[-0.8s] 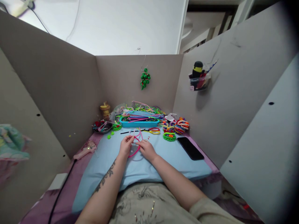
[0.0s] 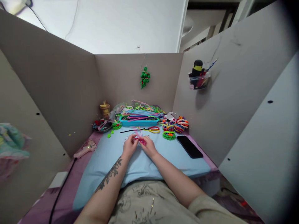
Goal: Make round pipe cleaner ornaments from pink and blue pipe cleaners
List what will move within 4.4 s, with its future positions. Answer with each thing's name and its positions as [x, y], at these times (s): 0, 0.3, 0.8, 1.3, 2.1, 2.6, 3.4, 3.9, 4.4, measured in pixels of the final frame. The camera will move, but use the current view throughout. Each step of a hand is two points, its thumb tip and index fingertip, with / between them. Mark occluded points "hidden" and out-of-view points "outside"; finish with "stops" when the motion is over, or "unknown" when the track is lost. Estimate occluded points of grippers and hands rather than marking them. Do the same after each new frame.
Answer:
hot pink pipe cleaner: [141, 139] [145, 136] [143, 135] [143, 136] [145, 134] [144, 135] [144, 136] [145, 141] [145, 142]
left hand: [138, 140]/[136, 136] [140, 141]/[140, 137] [141, 143]/[143, 139] [141, 142]/[142, 136] [140, 141]/[140, 137] [141, 142]/[141, 140] [133, 137]/[132, 136] [137, 140]/[137, 139] [139, 142]/[139, 140]
right hand: [140, 142]/[138, 139] [143, 141]/[140, 138] [143, 141]/[144, 141] [144, 139]/[145, 141] [143, 139]/[144, 141] [143, 139]/[145, 142] [156, 134]/[155, 132] [150, 135]/[150, 133] [145, 139]/[146, 139]

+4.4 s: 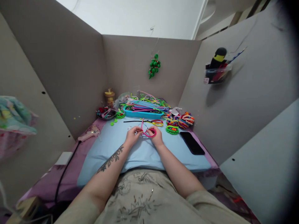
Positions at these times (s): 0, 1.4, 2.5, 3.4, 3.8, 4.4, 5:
hot pink pipe cleaner: [148, 133] [143, 126] [133, 126] [140, 133] [140, 133] [141, 136] [143, 132]
left hand: [142, 132]/[142, 131] [141, 130]/[138, 128] [126, 124]/[122, 124] [138, 128]/[136, 126] [138, 128]/[136, 127] stops
right hand: [148, 130]/[149, 130] [148, 131]/[148, 127] [156, 126]/[151, 127] [146, 132]/[142, 127] [145, 135]/[140, 128] stops

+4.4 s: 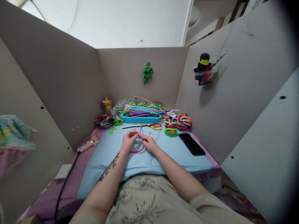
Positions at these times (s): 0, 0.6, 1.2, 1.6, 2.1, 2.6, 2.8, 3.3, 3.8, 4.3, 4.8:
hot pink pipe cleaner: [140, 142] [142, 137] [134, 137] [141, 132] [144, 131] [149, 129] [148, 131] [148, 131] [147, 131] [144, 134] [144, 136]
left hand: [138, 135]/[136, 133] [137, 134]/[137, 133] [140, 136]/[138, 134] [142, 138]/[139, 136] [144, 139]/[142, 135] [138, 135]/[137, 132] [141, 137]/[139, 131] [140, 135]/[136, 131] [139, 135]/[135, 131] [135, 134]/[131, 130] [139, 135]/[135, 132]
right hand: [144, 141]/[138, 135] [144, 140]/[140, 135] [141, 139]/[139, 139] [144, 137]/[142, 137] [146, 135]/[146, 137] [145, 134]/[147, 136] [145, 134]/[145, 135] [145, 135]/[146, 133] [150, 135]/[147, 128] [153, 132]/[151, 127] [151, 132]/[150, 129]

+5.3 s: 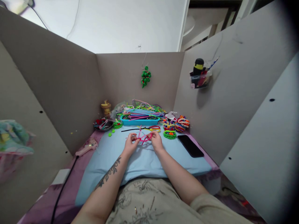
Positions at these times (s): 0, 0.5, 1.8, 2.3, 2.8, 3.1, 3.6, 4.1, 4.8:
hot pink pipe cleaner: [144, 139] [143, 136] [145, 139] [143, 140] [142, 139] [142, 136] [141, 133] [131, 139] [142, 144]
left hand: [140, 140]/[137, 136] [138, 138]/[134, 134] [141, 140]/[138, 136] [140, 138]/[136, 135] [139, 138]/[135, 135] [139, 138]/[136, 135] [139, 137]/[137, 136] [131, 134]/[128, 134] [140, 139]/[139, 138]
right hand: [148, 134]/[150, 134] [143, 140]/[143, 139] [151, 133]/[152, 133] [144, 138]/[144, 137] [142, 143]/[143, 132] [142, 140]/[146, 130] [146, 137]/[146, 136] [135, 156]/[131, 157] [143, 139]/[142, 139]

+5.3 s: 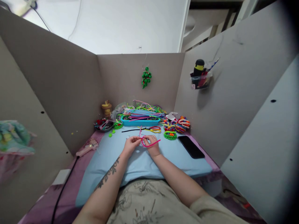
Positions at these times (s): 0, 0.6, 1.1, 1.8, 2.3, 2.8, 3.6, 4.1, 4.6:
hot pink pipe cleaner: [145, 144] [144, 141] [144, 138] [143, 140] [146, 140] [145, 137] stops

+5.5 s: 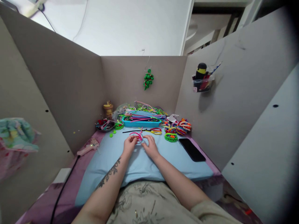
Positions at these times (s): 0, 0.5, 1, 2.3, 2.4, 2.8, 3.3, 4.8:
hot pink pipe cleaner: [140, 137] [142, 139] [143, 138] [142, 136] [142, 136] [142, 137] [144, 141] [144, 143]
left hand: [138, 138]/[138, 137] [140, 140]/[140, 139] [143, 142]/[141, 139] [142, 141]/[142, 137] [142, 141]/[142, 138] [143, 142]/[142, 139] [142, 143]/[143, 139] [142, 142]/[140, 139]

